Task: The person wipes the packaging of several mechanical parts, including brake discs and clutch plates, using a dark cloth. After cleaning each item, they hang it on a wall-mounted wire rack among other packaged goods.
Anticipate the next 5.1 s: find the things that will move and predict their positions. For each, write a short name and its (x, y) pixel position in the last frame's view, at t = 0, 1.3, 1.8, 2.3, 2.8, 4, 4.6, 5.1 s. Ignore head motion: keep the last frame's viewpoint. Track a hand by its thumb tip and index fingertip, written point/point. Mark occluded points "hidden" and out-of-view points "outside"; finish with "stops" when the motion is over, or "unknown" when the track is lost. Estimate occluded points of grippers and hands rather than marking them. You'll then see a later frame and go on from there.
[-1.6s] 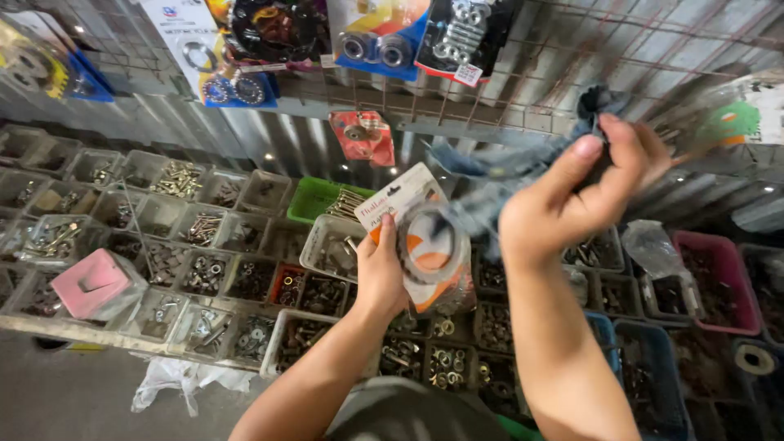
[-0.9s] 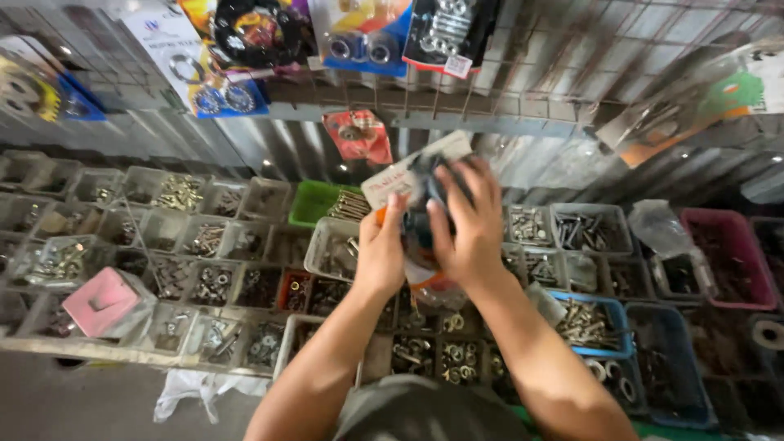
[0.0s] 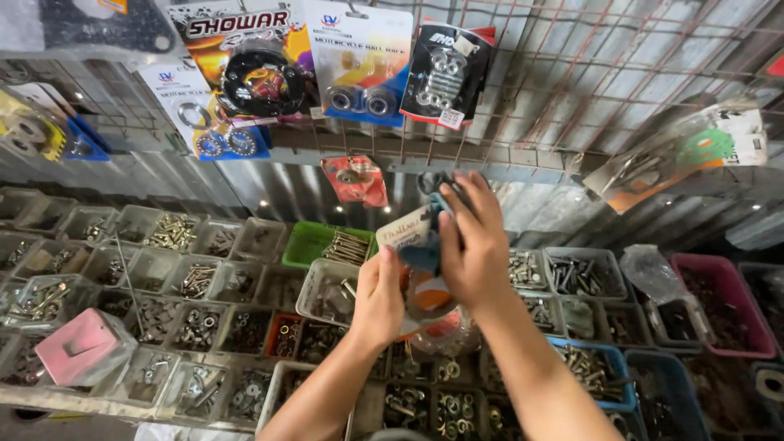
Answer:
orange and white clutch plate package: (424, 267) (425, 271) (419, 287) (426, 280) (395, 250) (392, 232) (386, 241) (432, 229)
dark blue-grey cloth: (428, 227) (454, 217) (404, 239) (462, 229) (466, 284) (414, 278) (413, 285) (457, 296)
left hand: (386, 247)/(413, 283) (404, 237)/(422, 272) (421, 257)/(413, 295) (389, 267)/(391, 302) (313, 217)/(351, 259) (352, 234)/(376, 216) (342, 233)/(370, 212) (399, 255)/(361, 243)
right hand: (440, 214)/(438, 185) (413, 235)/(406, 199) (417, 222)/(418, 236) (484, 198)/(484, 232) (464, 262)/(454, 268) (393, 326)/(390, 295) (390, 334)/(392, 299) (482, 264)/(515, 246)

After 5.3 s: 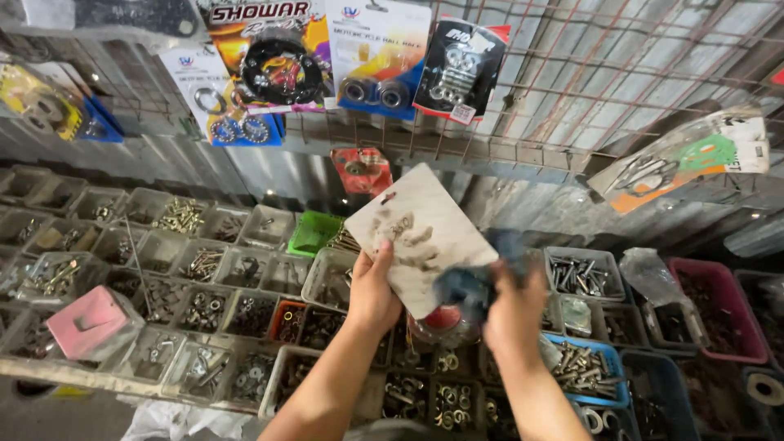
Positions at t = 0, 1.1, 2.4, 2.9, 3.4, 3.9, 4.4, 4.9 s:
orange and white clutch plate package: (419, 239) (434, 326) (414, 218) (389, 210) (385, 230) (404, 240) (393, 248) (403, 259)
dark blue-grey cloth: (478, 282) (443, 309) (473, 256) (377, 287) (389, 282) (426, 262) (444, 274) (368, 249)
left hand: (389, 242)/(391, 232) (410, 300)/(418, 309) (368, 199)/(378, 198) (364, 239)/(389, 215) (356, 245)/(372, 206) (374, 247)/(397, 225) (355, 251)/(369, 226) (401, 313)/(399, 275)
right hand: (491, 258)/(509, 244) (436, 323)/(445, 295) (489, 257)/(472, 232) (404, 256)/(396, 224) (405, 266)/(407, 232) (425, 260)/(421, 230) (461, 275)/(436, 245) (407, 256)/(400, 206)

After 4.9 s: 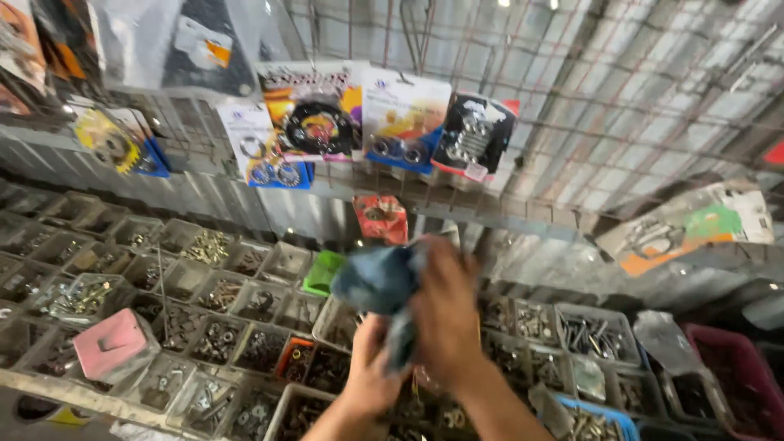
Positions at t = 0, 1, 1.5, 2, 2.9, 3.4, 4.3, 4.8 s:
orange and white clutch plate package: (411, 300) (429, 322) (428, 307) (424, 254) (385, 240) (404, 181) outside outside
dark blue-grey cloth: (380, 288) (467, 242) (485, 277) (479, 281) (365, 319) (461, 249) outside outside
left hand: (407, 354)/(407, 316) (398, 325)/(405, 287) (393, 298)/(399, 264) (392, 265)/(364, 233) (323, 264)/(373, 239) (369, 243)/(356, 203) outside outside
right hand: (416, 296)/(412, 250) (489, 253)/(481, 241) (482, 284)/(474, 262) (480, 296)/(475, 290) (396, 333)/(368, 291) (459, 253)/(453, 240) outside outside

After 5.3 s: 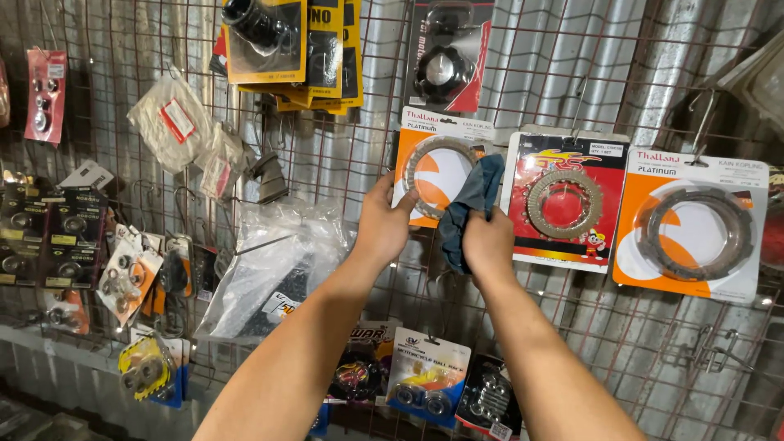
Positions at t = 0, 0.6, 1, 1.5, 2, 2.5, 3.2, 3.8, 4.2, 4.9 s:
orange and white clutch plate package: (441, 170) (434, 243) outside outside outside outside outside outside outside outside
dark blue-grey cloth: (472, 208) (473, 309) outside outside outside outside outside outside outside outside
left hand: (414, 191)/(405, 174) (431, 296)/(425, 252) outside outside outside outside outside outside outside outside
right hand: (479, 212)/(472, 213) (494, 338)/(501, 322) outside outside outside outside outside outside outside outside

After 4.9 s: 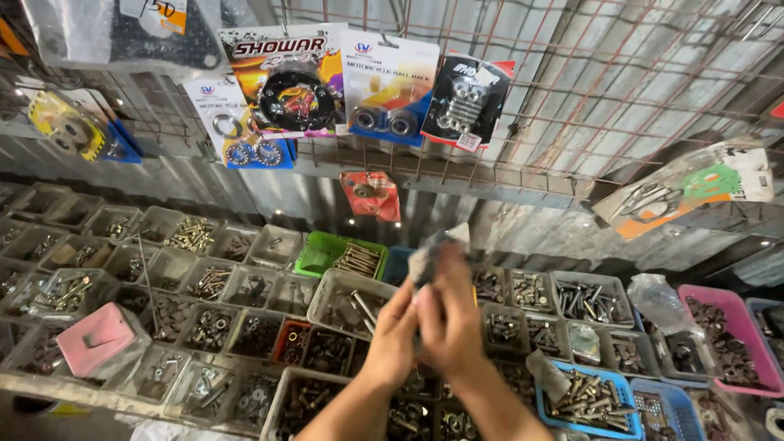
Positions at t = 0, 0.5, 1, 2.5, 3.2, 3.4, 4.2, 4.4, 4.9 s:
orange and white clutch plate package: (439, 282) (444, 279) (444, 273) (434, 297) (447, 296) (446, 295) (436, 288) (431, 283) (437, 306)
dark blue-grey cloth: (431, 263) (464, 283) (470, 272) (427, 281) (447, 292) (466, 281) (464, 296) (467, 293) (446, 302)
left hand: (422, 303)/(427, 272) (421, 305)/(431, 275) (417, 303)/(431, 274) (415, 311)/(427, 282) (418, 310)/(430, 280) (418, 308)/(431, 277) (398, 304)/(414, 280) (392, 298)/(408, 275) (405, 287)/(421, 272)
right hand: (425, 292)/(421, 259) (481, 264)/(480, 256) (482, 254)/(478, 247) (431, 277)/(425, 246) (446, 289)/(450, 286) (467, 276)/(468, 267) (467, 291)/(482, 269) (464, 290)/(479, 268) (440, 311)/(429, 290)

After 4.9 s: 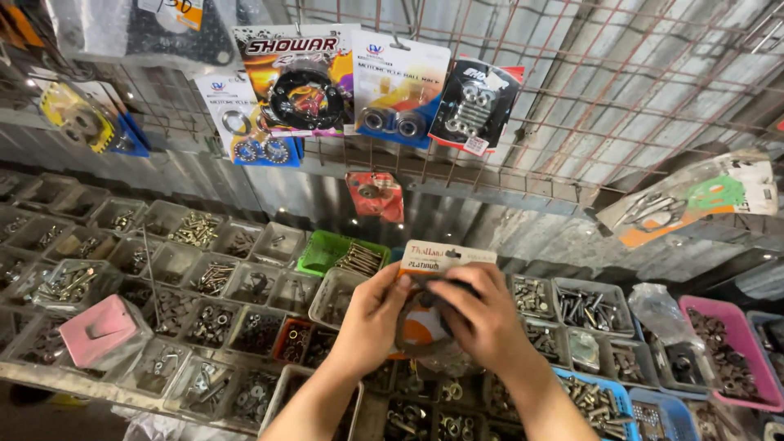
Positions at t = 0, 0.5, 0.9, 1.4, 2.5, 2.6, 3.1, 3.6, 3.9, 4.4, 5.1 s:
orange and white clutch plate package: (439, 301) (437, 291) (435, 282) (449, 291) (451, 289) (446, 278) (432, 258) (441, 273) (443, 274) (432, 272) (422, 257)
dark blue-grey cloth: (448, 298) (447, 288) (465, 295) (437, 289) (451, 274) (440, 260) (445, 260) (456, 259) (446, 251) (450, 252) (463, 258)
left hand: (408, 282)/(424, 267) (405, 281)/(416, 267) (397, 273)/(408, 257) (415, 277)/(429, 265) (419, 278)/(433, 264) (412, 273)/(425, 259) (397, 263)/(407, 245) (407, 277)/(420, 265) (404, 275)/(416, 262) (394, 264)/(406, 252) (383, 271)/(395, 252)
right hand: (442, 306)/(431, 285) (449, 294)/(449, 264) (455, 285)/(468, 259) (432, 307)/(426, 280) (450, 279)/(466, 242) (419, 297)/(423, 260) (401, 311)/(407, 268) (452, 265)/(461, 229) (421, 284)/(420, 254) (421, 292)/(425, 252) (446, 264)/(484, 234)

